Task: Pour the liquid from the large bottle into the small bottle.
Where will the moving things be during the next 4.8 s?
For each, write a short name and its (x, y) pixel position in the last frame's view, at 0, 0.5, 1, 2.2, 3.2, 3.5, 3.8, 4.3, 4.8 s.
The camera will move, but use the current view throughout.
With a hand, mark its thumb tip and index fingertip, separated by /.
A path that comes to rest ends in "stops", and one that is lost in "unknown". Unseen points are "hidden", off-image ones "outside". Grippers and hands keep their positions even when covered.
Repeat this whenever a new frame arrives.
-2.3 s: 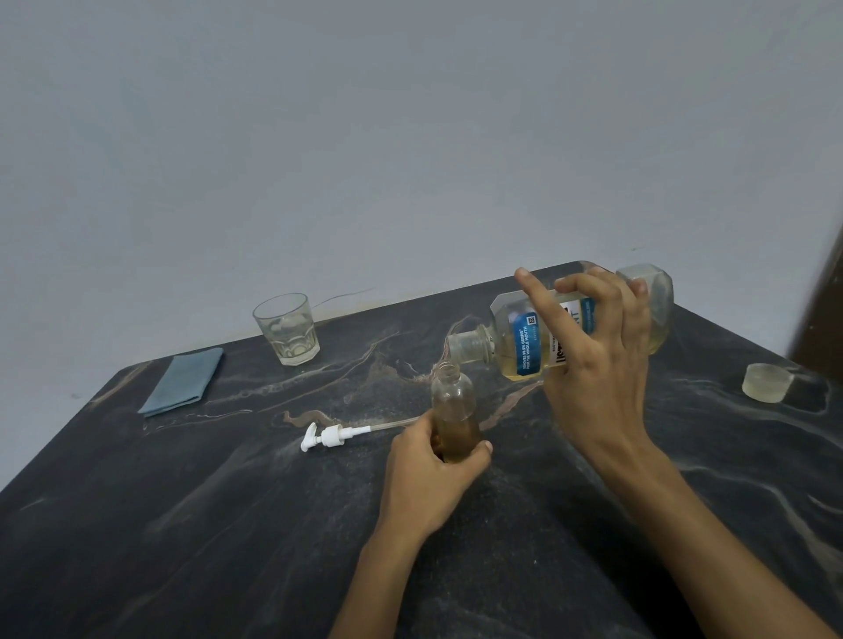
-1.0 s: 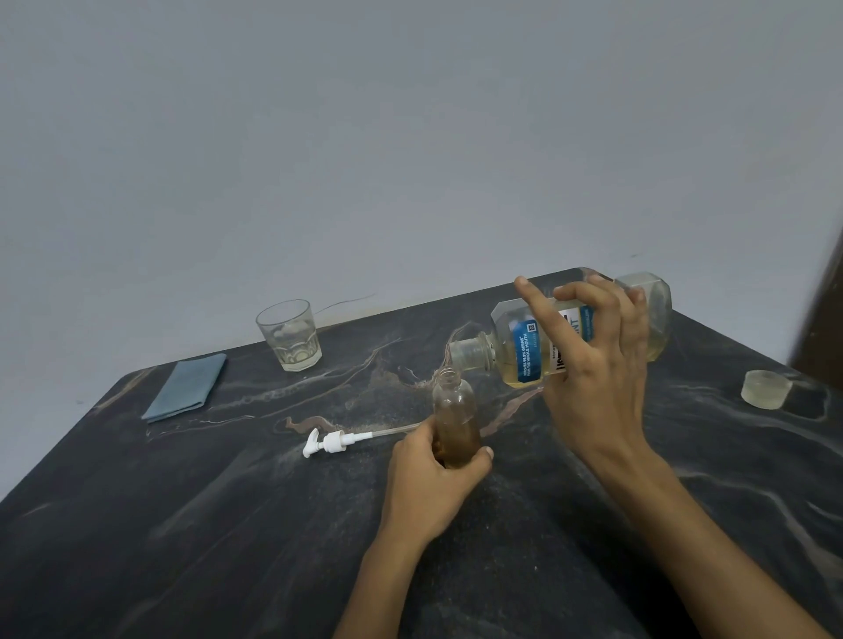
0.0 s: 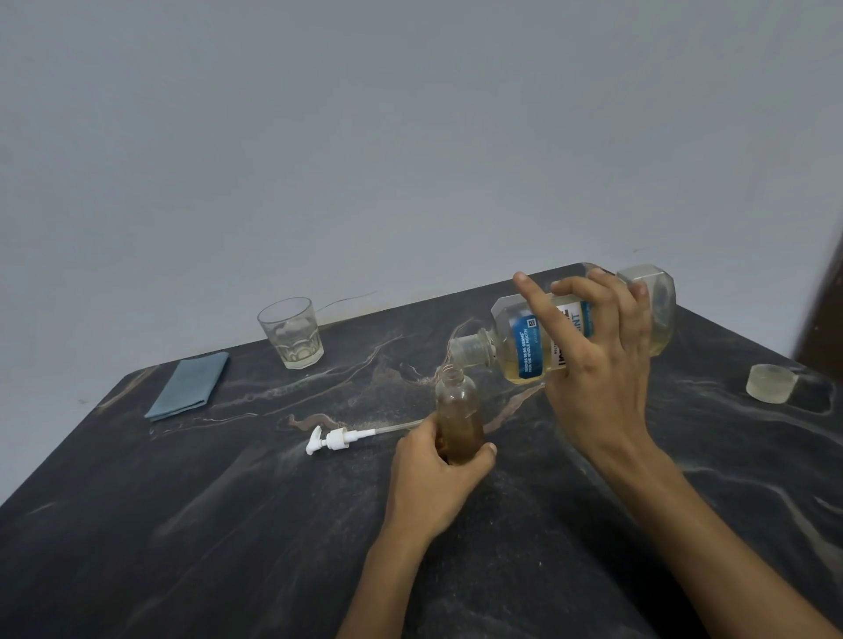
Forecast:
right hand: (565, 350)/(534, 261) (566, 348)/(535, 263) (565, 347)/(532, 270) (563, 346)/(526, 279) stops

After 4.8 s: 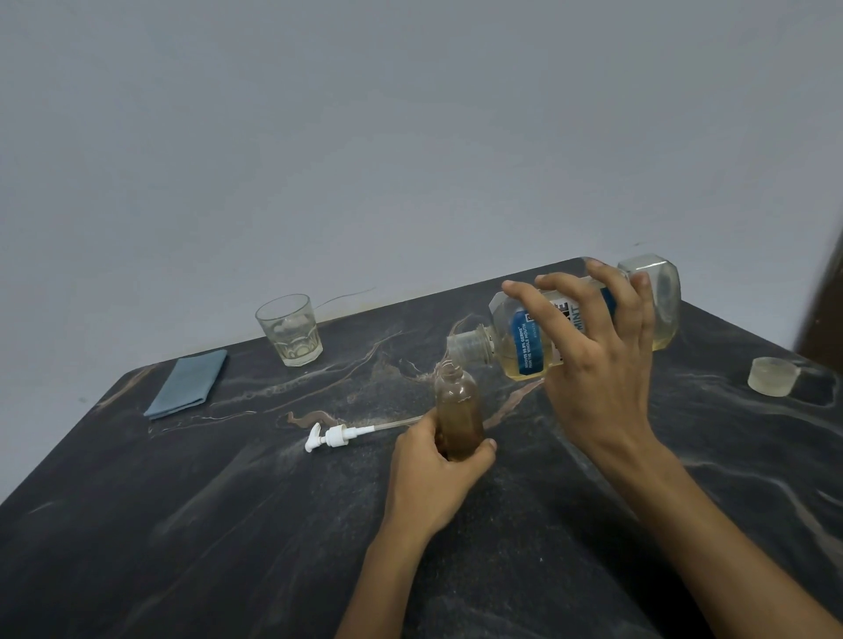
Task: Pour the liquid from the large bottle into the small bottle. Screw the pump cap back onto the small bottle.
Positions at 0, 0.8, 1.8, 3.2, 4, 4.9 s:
large Listerine bottle: (570, 323) (590, 342) (594, 350) stops
white pump cap with tube: (337, 435) (337, 435) (337, 435) (337, 435) (289, 406) (466, 241)
left hand: (495, 441)/(478, 426) (497, 450)/(474, 424) (498, 466)/(405, 393) (370, 535)/(291, 495) (323, 556)/(254, 530) (504, 446)/(427, 382)
right hand: (554, 336)/(526, 271) (543, 360)/(640, 269) (594, 376)/(703, 308) (360, 454)/(324, 401) (294, 429)/(283, 390) (453, 251)/(471, 230)

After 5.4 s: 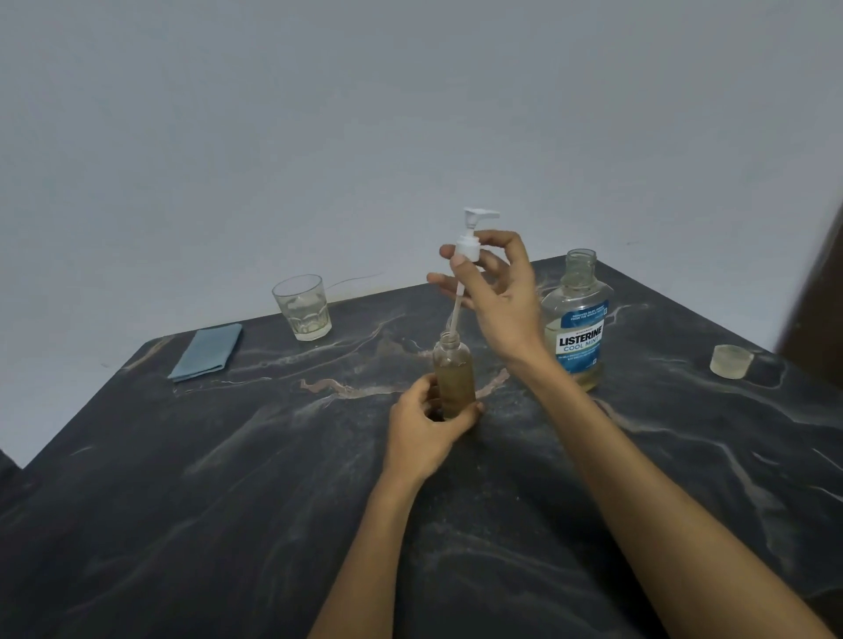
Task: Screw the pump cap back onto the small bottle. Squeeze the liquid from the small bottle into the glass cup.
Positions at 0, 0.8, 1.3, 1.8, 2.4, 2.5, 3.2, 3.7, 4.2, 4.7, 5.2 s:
small clear bottle: (454, 375) (454, 380) (452, 380) (422, 372) (399, 390) (397, 391) (354, 426) (334, 467) (317, 475) (313, 461) (316, 394)
white pump cap with tube: (468, 246) (451, 325) (450, 322) (414, 322) (387, 337) (385, 339) (338, 367) (319, 396) (317, 406) (319, 397) (324, 357)
left hand: (482, 407)/(459, 378) (482, 404)/(463, 379) (479, 403)/(463, 381) (449, 392)/(433, 371) (424, 411)/(410, 389) (424, 412)/(410, 388) (386, 446)/(364, 421) (372, 486)/(341, 457) (334, 494)/(298, 451) (282, 476)/(249, 440) (300, 349)/(244, 331)
right hand: (453, 257)/(470, 239) (430, 323)/(428, 315) (435, 326)/(425, 324) (437, 318)/(424, 301) (381, 342)/(381, 331) (386, 338)/(375, 328) (328, 369)/(331, 366) (308, 394)/(314, 375) (297, 422)/(300, 393) (296, 464)/(310, 377) (311, 406)/(321, 328)

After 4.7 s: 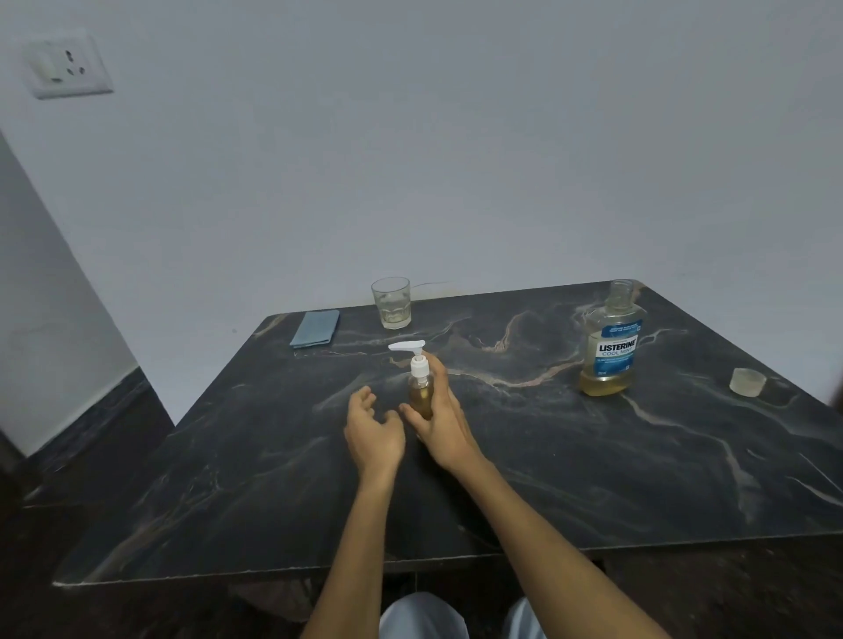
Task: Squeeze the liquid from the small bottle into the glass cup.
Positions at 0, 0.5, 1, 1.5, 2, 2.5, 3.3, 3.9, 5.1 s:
small clear bottle: (420, 402) (419, 367) (422, 368) (422, 364) (422, 384) (438, 431) (449, 422) stops
white pump cap with tube: (419, 365) (418, 339) (426, 340) (426, 336) (423, 343) (421, 384) stops
clear glass cup: (393, 303) (393, 303) (393, 303) (392, 309) (374, 370) (381, 416) stops
left hand: (387, 416)/(365, 389) (395, 333)/(354, 316) (415, 309)/(363, 298) (411, 301)/(376, 300) (399, 373)/(362, 352) (408, 422)/(366, 392) (417, 432)/(372, 395) stops
right hand: (401, 407)/(417, 349) (405, 374)/(423, 318) (399, 378)/(436, 318) (402, 373)/(430, 306) (401, 379)/(421, 309) (415, 428)/(405, 354) (434, 423)/(394, 360) (413, 403)/(408, 334) (420, 410)/(394, 359)

